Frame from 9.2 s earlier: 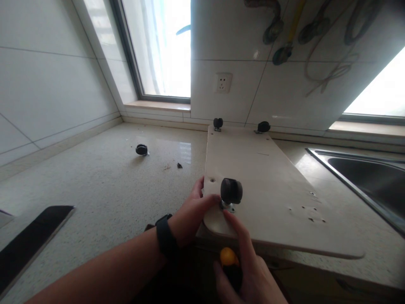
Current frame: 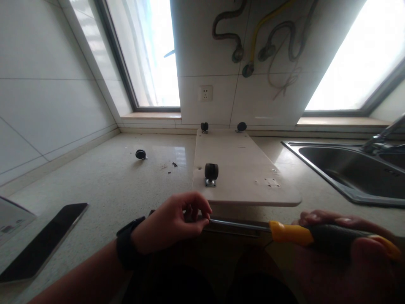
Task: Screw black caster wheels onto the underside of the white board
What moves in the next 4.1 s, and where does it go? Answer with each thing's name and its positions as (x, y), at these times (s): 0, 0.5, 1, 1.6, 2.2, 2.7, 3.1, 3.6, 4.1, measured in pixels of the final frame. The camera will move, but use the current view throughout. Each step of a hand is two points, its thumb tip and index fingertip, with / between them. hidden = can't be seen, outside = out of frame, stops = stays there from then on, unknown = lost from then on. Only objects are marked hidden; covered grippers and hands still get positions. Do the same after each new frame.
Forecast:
yellow and black screwdriver: hidden (291, 224) (282, 164) (253, 150) (243, 151) (223, 144) (226, 144) (227, 147) (226, 147)
small metal screw: (207, 220) (200, 213) (219, 181) (211, 179) stops
left hand: (208, 224)/(210, 217) (209, 228)/(208, 197) (201, 204)/(191, 176) (199, 202)/(193, 176) (198, 198)/(193, 176) stops

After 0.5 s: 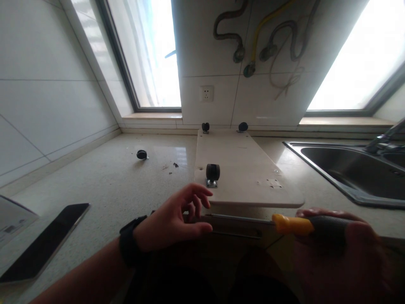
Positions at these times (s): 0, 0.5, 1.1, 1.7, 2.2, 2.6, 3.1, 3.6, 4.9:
yellow and black screwdriver: (294, 225) (285, 164) (256, 151) (245, 151) (224, 145) (227, 145) (229, 147) (228, 148) (226, 150)
small metal screw: (202, 215) (221, 182) (213, 180) (211, 181) (212, 179) (213, 182) stops
left hand: (210, 230)/(210, 198) (203, 204)/(192, 177) (201, 203)/(195, 177) (199, 199)/(195, 177) stops
right hand: (294, 219)/(316, 225) (317, 136)/(314, 144) (266, 124)/(273, 127) (251, 124)/(259, 126) (235, 126)/(217, 104) (233, 127)/(223, 100) (232, 132)/(224, 100) (233, 134)/(226, 97) (230, 137)/(223, 111)

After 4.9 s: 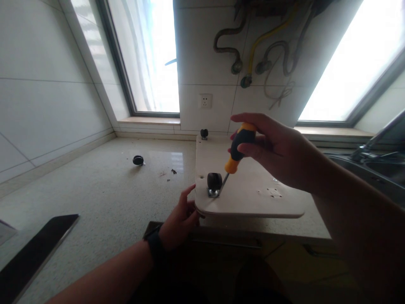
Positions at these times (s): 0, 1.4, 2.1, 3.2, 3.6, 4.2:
yellow and black screwdriver: (234, 161) (235, 159) (232, 160) (241, 165) (235, 162) (234, 162)
left hand: (202, 208)/(195, 187) (193, 189)/(197, 177) (230, 178)/(228, 176) (238, 184)/(229, 182) (230, 179)/(228, 179) (229, 180)/(230, 179)
right hand: (238, 149)/(231, 122) (228, 141)/(237, 132) (238, 143)/(225, 127) (233, 137)/(261, 139) (237, 149)/(230, 128) (238, 143)/(224, 123)

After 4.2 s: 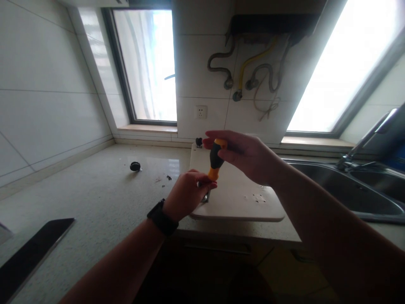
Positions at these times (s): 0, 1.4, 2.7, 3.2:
yellow and black screwdriver: (215, 169) (217, 171) (247, 152) (240, 162)
left hand: (216, 185)/(217, 184) (218, 187)/(216, 186) (181, 161)/(181, 165) (164, 176)/(163, 177)
right hand: (217, 153)/(207, 137) (217, 158)/(216, 136) (270, 137)/(272, 138) (260, 160)/(259, 163)

